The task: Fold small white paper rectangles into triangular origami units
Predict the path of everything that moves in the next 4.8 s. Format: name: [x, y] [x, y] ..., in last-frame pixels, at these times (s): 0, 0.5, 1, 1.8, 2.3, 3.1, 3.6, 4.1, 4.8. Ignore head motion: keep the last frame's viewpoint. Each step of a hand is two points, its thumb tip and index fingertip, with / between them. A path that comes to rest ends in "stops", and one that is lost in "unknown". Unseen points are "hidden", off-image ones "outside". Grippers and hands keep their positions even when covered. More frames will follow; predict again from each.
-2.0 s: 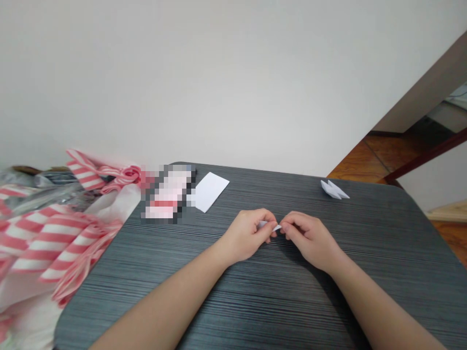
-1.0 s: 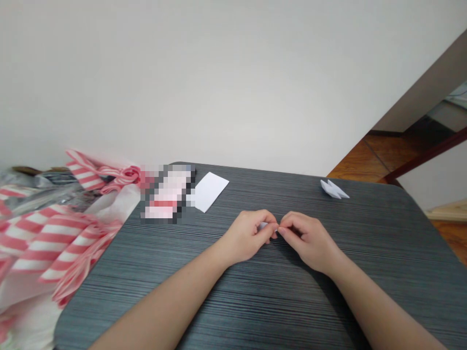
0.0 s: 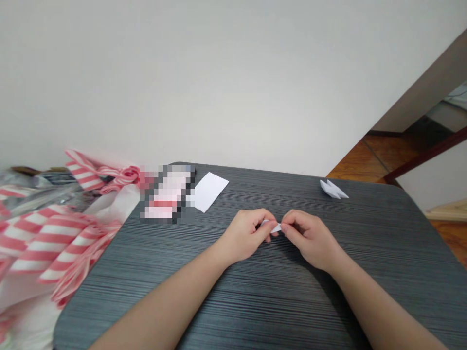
small folded white paper: [274, 227] [281, 212] [280, 213] [281, 212] [282, 211] [280, 220] [279, 219] [280, 221] [285, 225]
left hand: [276, 223]/[277, 232] [273, 215]/[273, 223] [270, 215]/[270, 230] [270, 214]/[267, 228] [271, 215]/[270, 228] [282, 231]/[281, 221] [280, 230]/[279, 218] [281, 233]/[278, 223] [283, 234]/[282, 226]
right hand: [283, 226]/[283, 235] [294, 215]/[295, 223] [292, 217]/[291, 224] [294, 215]/[295, 225] [295, 211]/[294, 219] [280, 226]/[280, 225] [283, 226]/[277, 217] stops

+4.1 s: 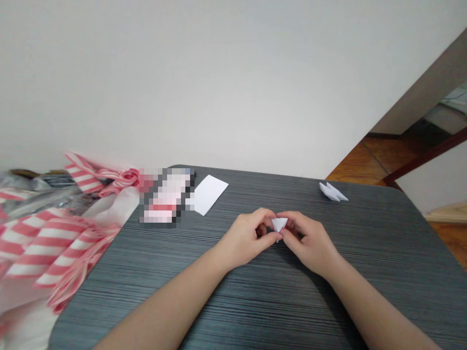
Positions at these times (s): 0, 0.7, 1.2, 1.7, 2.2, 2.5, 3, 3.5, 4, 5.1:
left hand: [280, 236]/[278, 226] [282, 238]/[282, 229] [279, 235]/[279, 230] [276, 229]/[284, 220] [278, 227]/[279, 214] [278, 228]/[277, 212] [276, 229]/[279, 226] [278, 227]/[278, 232] [276, 224]/[277, 232] [276, 227]/[273, 235]
right hand: [282, 231]/[276, 221] [283, 230]/[278, 220] [283, 229]/[281, 225] [285, 228]/[278, 219] [285, 229]/[279, 227] [283, 229]/[283, 221] [279, 231]/[280, 238] [281, 228]/[282, 236] [277, 231]/[283, 239] [279, 233]/[282, 245]

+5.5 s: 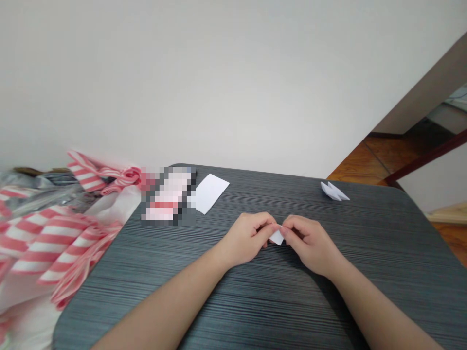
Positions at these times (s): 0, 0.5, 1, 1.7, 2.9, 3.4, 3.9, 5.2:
small folded white paper: [277, 235] [277, 232] [282, 223] [282, 223] [279, 225] stops
right hand: [282, 230]/[285, 242] [281, 231]/[284, 241] [280, 231]/[280, 239] [281, 230]/[283, 241] [285, 225]/[288, 240] [286, 225]/[289, 240] [283, 227]/[285, 237] [286, 227]/[285, 230]

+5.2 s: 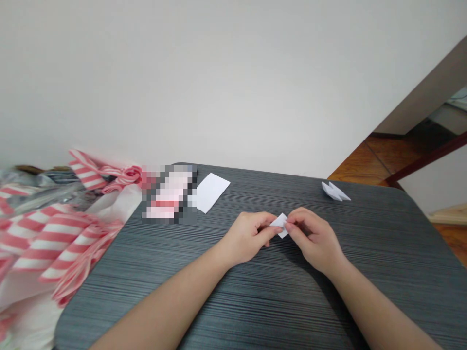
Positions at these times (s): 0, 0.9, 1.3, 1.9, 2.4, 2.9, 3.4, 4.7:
right hand: [287, 226]/[286, 230] [286, 225]/[284, 234] [285, 225]/[285, 235] [285, 227]/[289, 241] [287, 225]/[292, 240] [283, 229]/[283, 238] [285, 227]/[289, 240] [285, 228]/[289, 244]

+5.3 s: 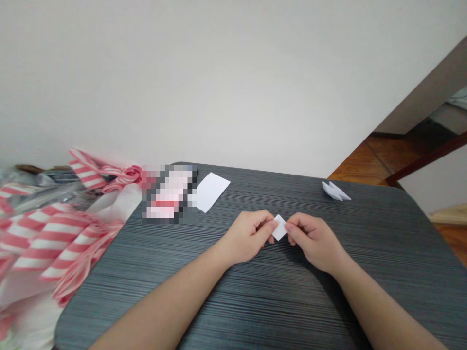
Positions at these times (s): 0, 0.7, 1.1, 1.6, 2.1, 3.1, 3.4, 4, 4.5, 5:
small folded white paper: [279, 227] [277, 234] [281, 225] [284, 219] [274, 220] [277, 232] [279, 225] [280, 222] stops
left hand: [277, 223]/[274, 238] [277, 223]/[275, 239] [276, 225]/[271, 243] [274, 217]/[270, 223] [282, 231]/[276, 229] [280, 229]/[278, 232] [276, 221]/[274, 226] stops
right hand: [286, 227]/[291, 240] [283, 231]/[287, 244] [288, 224]/[293, 239] [292, 221]/[292, 231] [281, 234]/[277, 231] [283, 230]/[279, 227] [286, 225]/[287, 224] [287, 225]/[283, 225] [286, 228]/[277, 223] [284, 230]/[280, 229]

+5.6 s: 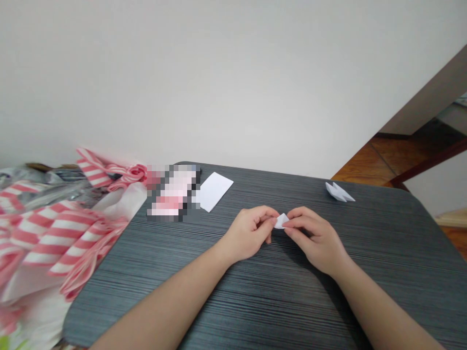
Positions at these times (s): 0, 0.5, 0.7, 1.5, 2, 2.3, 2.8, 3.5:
left hand: [276, 221]/[282, 223] [285, 234]/[284, 226] [282, 226]/[282, 229] [280, 223]/[281, 231] [283, 227]/[281, 239] [281, 224]/[278, 239] [281, 226]/[278, 240] [280, 224]/[276, 242]
right hand: [288, 229]/[283, 231] [287, 225]/[287, 216] [287, 224]/[284, 215] [287, 224]/[289, 237] [286, 225]/[291, 239] [285, 227]/[285, 238] [286, 228]/[290, 241] [286, 227]/[292, 241]

